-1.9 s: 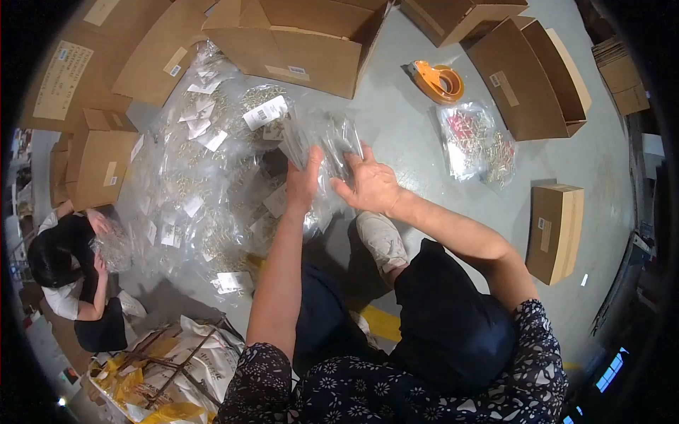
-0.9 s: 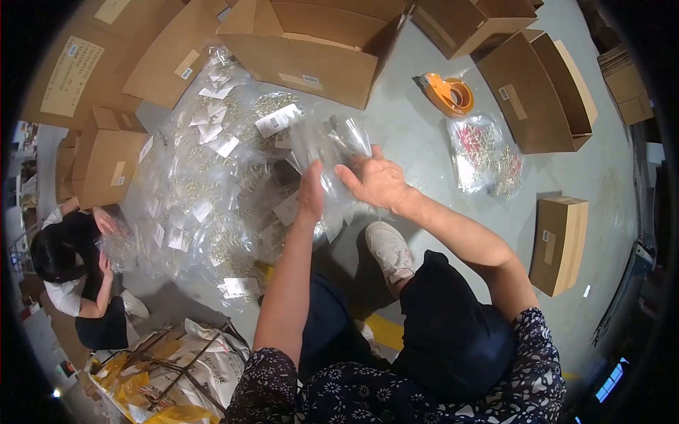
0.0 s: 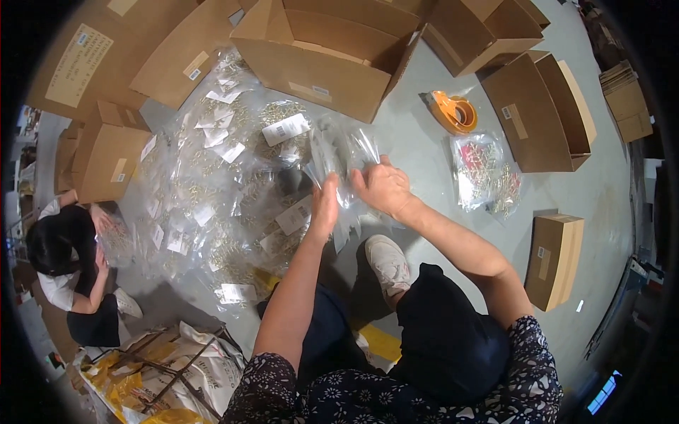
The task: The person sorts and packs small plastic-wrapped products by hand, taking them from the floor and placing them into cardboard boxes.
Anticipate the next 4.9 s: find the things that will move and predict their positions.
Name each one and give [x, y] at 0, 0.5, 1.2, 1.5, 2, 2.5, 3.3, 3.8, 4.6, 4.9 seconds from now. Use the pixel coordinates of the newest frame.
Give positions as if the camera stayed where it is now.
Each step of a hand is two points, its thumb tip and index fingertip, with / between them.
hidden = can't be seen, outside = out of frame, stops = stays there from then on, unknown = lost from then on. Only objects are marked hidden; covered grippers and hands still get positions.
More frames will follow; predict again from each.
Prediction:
stack of bagged gold snowflakes with red tags: [359, 157] [356, 150] [352, 157] [346, 157] [348, 156] [364, 176] [389, 171] [519, 259] stops
stack of bagged gold snowflakes with red tags: [327, 170] [320, 176] [319, 174] [314, 176] [319, 177] [317, 170] [313, 192] [300, 185] [311, 193] [307, 194]
left hand: [330, 173]/[332, 173] [319, 171]/[327, 166] [323, 168]/[330, 161] [318, 170]/[329, 163] [332, 176]/[329, 164] [325, 187]/[319, 168] [309, 185]/[305, 172] [289, 181]/[289, 178] [297, 192]/[291, 182] [291, 194]/[285, 182]
right hand: [355, 173]/[370, 183] [367, 168]/[366, 143] [345, 186]/[355, 163] [347, 182]/[355, 165] [348, 186]/[355, 169] [360, 177]/[359, 142] [387, 194]/[395, 169] [515, 265]/[511, 259] [488, 209]/[502, 193] [480, 197]/[495, 181]

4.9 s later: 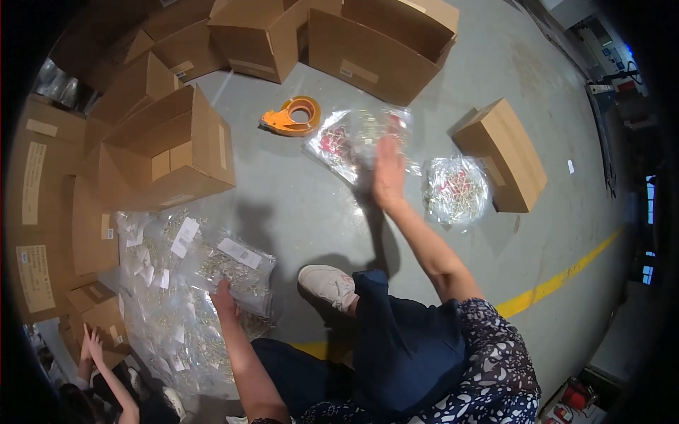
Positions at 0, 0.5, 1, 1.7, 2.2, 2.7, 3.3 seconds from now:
stack of bagged gold snowflakes with red tags: [456, 191] [456, 188] [449, 177] [455, 161] [416, 177] stops
stack of bagged gold snowflakes with red tags: [237, 270] [238, 272] [244, 269] [255, 250] [229, 254] [228, 261] [249, 250]
small packet of gold snowflakes: [379, 136] [359, 137] stops
left hand: [223, 280]/[217, 272] [226, 281]/[221, 273] [229, 279]/[222, 272] [248, 258]/[237, 252] [234, 260]/[227, 247] [231, 263]/[238, 255] [254, 273]/[253, 266]
right hand: [379, 166]/[380, 141] [462, 185]/[482, 184] [454, 185]/[478, 192] [471, 170]/[480, 174] [255, 266]/[240, 232] [243, 270]/[217, 239] [270, 230]/[254, 228]

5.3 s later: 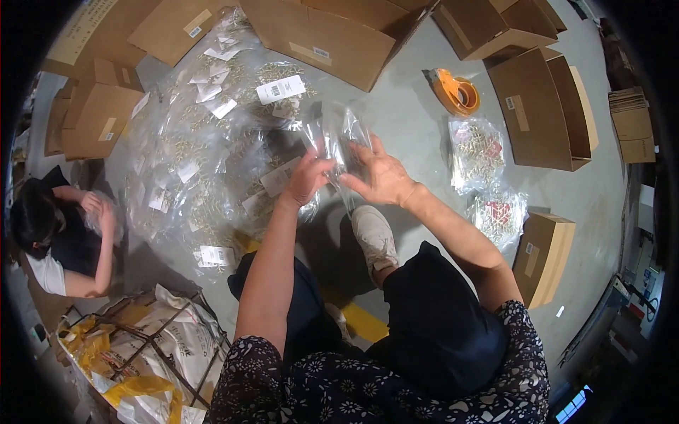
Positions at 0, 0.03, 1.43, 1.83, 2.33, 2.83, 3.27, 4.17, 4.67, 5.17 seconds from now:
stack of bagged gold snowflakes with red tags: [339, 146] [339, 146] [354, 144] [355, 141] [344, 150] [339, 154] [344, 152] [341, 139] [353, 142] [348, 146]
bagged gold snowflakes with white label: [278, 182] [278, 182] [296, 187] [296, 198] [277, 205] [282, 193] [296, 193] [281, 202] [282, 199] [271, 202]
left hand: [330, 167]/[333, 147] [330, 167]/[333, 148] [282, 197]/[256, 222] [294, 214]/[294, 215] [349, 207]/[328, 189] [279, 203]/[280, 207] [305, 209]/[303, 210] [351, 186]/[342, 187] [283, 212]/[253, 234] [275, 209]/[261, 221]
right hand: [350, 175]/[354, 145] [349, 176]/[355, 145] [365, 165]/[364, 153] [361, 160]/[359, 153] [356, 170]/[360, 152] [355, 168]/[351, 149] [361, 166]/[358, 150] [351, 168]/[357, 148] [361, 158]/[365, 135] [366, 160]/[370, 140]

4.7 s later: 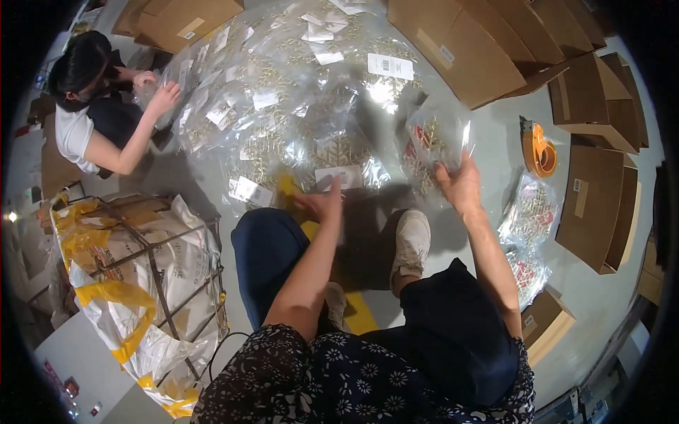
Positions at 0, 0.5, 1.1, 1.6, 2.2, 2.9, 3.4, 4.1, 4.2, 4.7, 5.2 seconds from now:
stack of bagged gold snowflakes with red tags: [435, 148] [429, 149] [414, 136] [439, 162] [489, 329] [484, 334] hidden hidden hidden hidden hidden
bagged gold snowflakes with barcode label: [389, 71] [389, 71] [389, 71] [389, 71] [389, 71] [389, 71] [391, 69] [409, 139] [414, 149] [432, 162] [439, 154]
bagged gold snowflakes with white label: [342, 167] [327, 165] [313, 156] [349, 171] [349, 171] [357, 164] [346, 172] [339, 167] stops
left hand: [335, 180]/[296, 187] [326, 173]/[306, 178] [314, 170]/[305, 175] [409, 163]/[422, 157] [389, 146]/[393, 148] [349, 155]/[351, 155] [363, 161]/[367, 159] [371, 125]/[364, 112] [387, 127]/[383, 112] [406, 146]/[411, 127] [359, 172]/[325, 172]
right hand: [436, 167]/[449, 147] [439, 170]/[450, 154] [431, 169]/[445, 155] [434, 177]/[446, 157] [479, 343]/[481, 335] [473, 329]/[464, 326] [383, 111]/[393, 73] [437, 183]/[436, 148] [437, 191]/[437, 155] [440, 196]/[449, 160] [451, 187]/[452, 169]

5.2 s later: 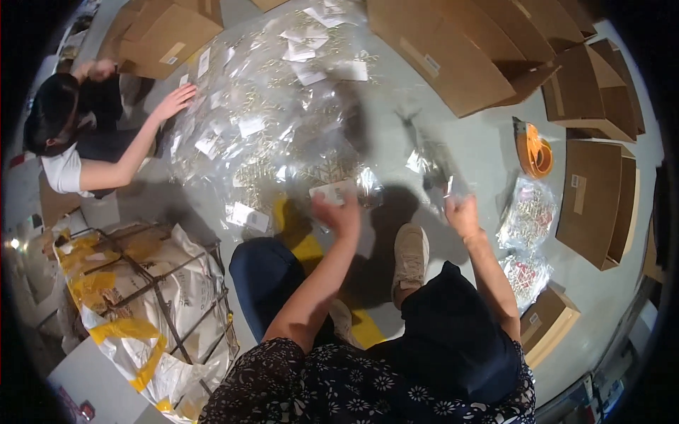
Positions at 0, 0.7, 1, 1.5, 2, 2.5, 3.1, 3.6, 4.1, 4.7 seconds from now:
bagged gold snowflakes with barcode label: [432, 166] [390, 168] [375, 168] [375, 175] [390, 160] [396, 158] [395, 163] [399, 165] [400, 168] [379, 135]
bagged gold snowflakes with white label: [335, 182] [340, 180] [320, 163] [357, 174] [383, 161] [391, 165] [389, 169] [393, 171] [394, 174] [372, 138]
bundle of clear bags of gold snowflakes: [265, 164] [265, 164] [265, 164] [265, 164] [265, 164] [261, 114] [264, 108] [268, 101] [263, 104] [258, 176]
left hand: [353, 189]/[318, 191] [329, 201]/[316, 206] [322, 182]/[314, 189] [373, 183]/[375, 179] [389, 154]/[396, 163] [258, 108]/[257, 140] [243, 92]/[257, 105] [253, 85]/[256, 101] [246, 93]/[238, 105] [244, 187]/[240, 193]
right hand: [447, 197]/[446, 179] [409, 193]/[404, 161] [379, 186]/[369, 159] [390, 211]/[391, 170] [406, 190]/[416, 164] [419, 189]/[425, 171] [418, 191]/[423, 169] [422, 195]/[425, 172] [423, 196]/[426, 171] [398, 165]/[403, 147]

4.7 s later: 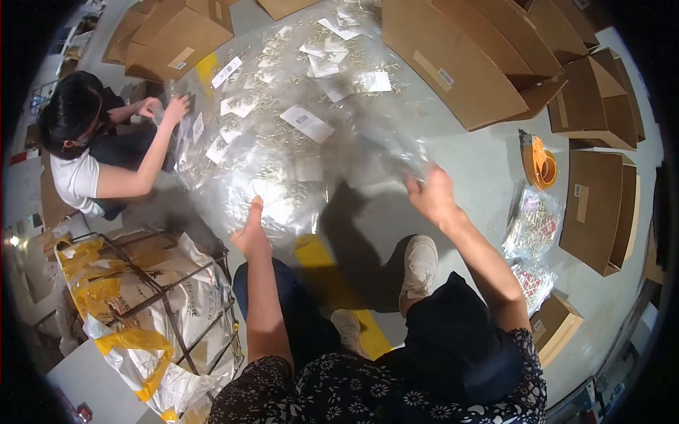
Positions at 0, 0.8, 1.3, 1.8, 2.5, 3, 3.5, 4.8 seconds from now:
bagged gold snowflakes with barcode label: [395, 148] [427, 184] [440, 179] [453, 160] [432, 176] [432, 189] [437, 185] [450, 168]
bundle of clear bags of gold snowflakes: [271, 185] [380, 196] [400, 187] [399, 178] [395, 184] [401, 185] stops
left hand: [259, 197]/[254, 202] [389, 204]/[376, 201] [427, 197]/[418, 172] [410, 187]/[396, 162] [417, 181]/[413, 156] [436, 177]/[419, 143] [431, 170]/[417, 146] [425, 165]/[410, 147]
right hand: [412, 179]/[417, 161] [426, 227]/[440, 203] [427, 213]/[442, 180] [457, 180]/[460, 162] [428, 207]/[445, 170] [440, 208]/[450, 169] [445, 193]/[452, 161] [455, 194]/[460, 163]

